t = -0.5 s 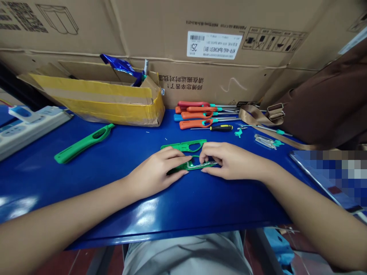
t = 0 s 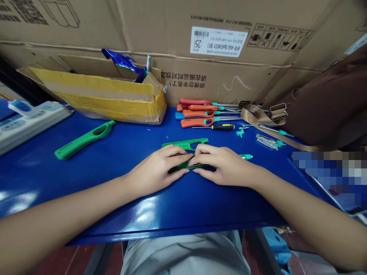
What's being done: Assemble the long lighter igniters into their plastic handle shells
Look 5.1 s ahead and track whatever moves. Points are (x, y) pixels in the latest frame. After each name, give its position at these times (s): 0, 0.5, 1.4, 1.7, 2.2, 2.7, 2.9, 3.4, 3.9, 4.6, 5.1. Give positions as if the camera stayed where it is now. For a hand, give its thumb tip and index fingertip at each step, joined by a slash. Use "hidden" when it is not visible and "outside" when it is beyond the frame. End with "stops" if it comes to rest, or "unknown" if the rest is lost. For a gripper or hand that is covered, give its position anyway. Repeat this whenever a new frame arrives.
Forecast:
green handle shell half: (185, 166) (185, 166) (189, 163) (189, 163) stops
metal igniter tube with teal tip and wires: (242, 157) (241, 157) (224, 163) (208, 164) (219, 163) (224, 161) (222, 161) stops
right hand: (197, 170)/(190, 168) (195, 168)/(192, 167) (200, 170)/(199, 174) (202, 151)/(200, 153) (203, 166)/(202, 167) (208, 164)/(205, 167) (207, 163)/(203, 165) (207, 166)/(206, 168) (209, 162)/(204, 166) (210, 163)/(205, 167) (206, 167)/(204, 169)

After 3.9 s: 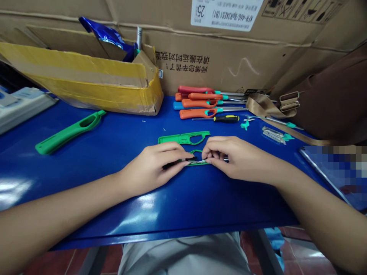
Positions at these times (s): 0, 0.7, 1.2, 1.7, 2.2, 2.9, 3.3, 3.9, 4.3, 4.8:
metal igniter tube with teal tip and wires: (225, 160) (226, 160) (225, 160) (224, 160) (226, 159) (200, 163) (199, 163) (257, 159) (258, 159) (259, 159)
left hand: (187, 164)/(197, 159) (186, 161)/(196, 158) (185, 161)/(195, 158) (186, 165)/(193, 158) (186, 164)/(194, 157) (186, 164)/(194, 156) (187, 164)/(195, 156) (187, 164)/(196, 154) (187, 164)/(195, 152) (188, 164)/(193, 150)
right hand: (210, 158)/(205, 162) (211, 159)/(206, 164) (207, 164)/(205, 166) (210, 161)/(202, 163) (207, 161)/(206, 167) (208, 158)/(207, 162) (208, 158)/(206, 163) (195, 158)/(193, 155) (197, 156)/(189, 157) (199, 157)/(188, 158)

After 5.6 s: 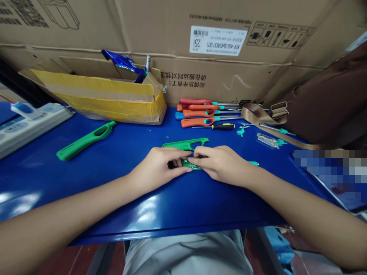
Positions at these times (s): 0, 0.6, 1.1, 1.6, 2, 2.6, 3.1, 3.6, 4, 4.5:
green handle shell half: (188, 164) (192, 166) (194, 166) (194, 165) (194, 165) (196, 165) (191, 163) (190, 163) (190, 164) (196, 164)
metal igniter tube with teal tip and wires: (252, 163) (203, 167) (207, 167) (201, 167) (202, 167) (203, 168) stops
left hand: (190, 169)/(194, 157) (186, 169)/(196, 157) (187, 172)/(197, 165) (187, 171)/(197, 170) (188, 171)/(198, 170) stops
right hand: (199, 162)/(189, 163) (209, 163)/(206, 164) (208, 170)/(202, 168) (209, 169)/(207, 170) (208, 168)/(212, 166) (209, 168)/(205, 170) (208, 168)/(205, 170) (210, 165)/(206, 165) (211, 168)/(207, 168) (213, 167)/(209, 169)

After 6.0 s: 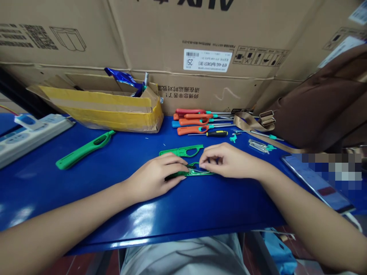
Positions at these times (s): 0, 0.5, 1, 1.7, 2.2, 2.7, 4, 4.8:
green handle shell half: (190, 171) (187, 171) (185, 172) (185, 171) (184, 172) (186, 171) (183, 171) (182, 172)
metal igniter tube with teal tip and wires: (204, 173) (242, 165) stops
small teal plastic trigger: (233, 138) (233, 138) (233, 138) (209, 140) (183, 161) (189, 164) (193, 168) (192, 169)
left hand: (185, 177)/(191, 174) (183, 175)/(185, 172) (181, 173)/(185, 171) (184, 167)/(190, 162) (186, 167)/(190, 157) (184, 164)/(184, 169) (184, 176)/(189, 168) (183, 177)/(188, 170)
right hand: (202, 167)/(201, 170) (239, 139)/(236, 135) (230, 143)/(232, 139) (212, 142)/(208, 136) (192, 171)/(180, 161) (197, 165)/(192, 166) (203, 170)/(205, 177) (203, 171)/(204, 177)

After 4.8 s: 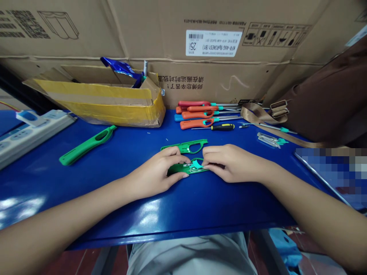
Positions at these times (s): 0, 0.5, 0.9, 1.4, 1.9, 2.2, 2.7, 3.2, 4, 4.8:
green handle shell half: (186, 168) (186, 168) (186, 168) (190, 170) (188, 170) (192, 168) (192, 169) (191, 167) (195, 167) (194, 166)
right hand: (208, 166)/(210, 173) (207, 168)/(209, 173) (207, 168)/(211, 175) (199, 172)/(197, 171) (198, 171)/(196, 173) (202, 160)/(205, 159) (197, 167)/(204, 165) (196, 169)/(204, 165) (198, 168)/(203, 167) (258, 131)/(253, 130)

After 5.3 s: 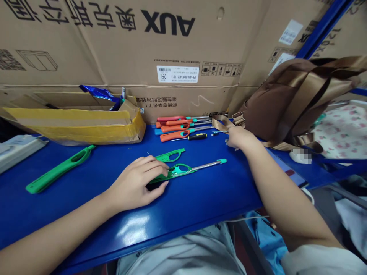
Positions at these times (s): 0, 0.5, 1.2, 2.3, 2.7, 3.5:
green handle shell half: (171, 173) (170, 174) (160, 178) (160, 178) (168, 175) (169, 176)
clear lighter fuel tank: hidden (227, 141) (168, 174) (163, 167) (160, 166) (162, 170)
left hand: (166, 181)/(166, 179) (164, 181)/(166, 178) (172, 178)/(176, 174) (167, 170)/(171, 169) (165, 167)/(169, 169) (167, 173)/(171, 167)
right hand: (228, 145)/(226, 131) (231, 146)/(229, 140) (170, 178)/(170, 174) (175, 164)/(174, 164) (184, 176)/(180, 174) (172, 173)/(177, 172)

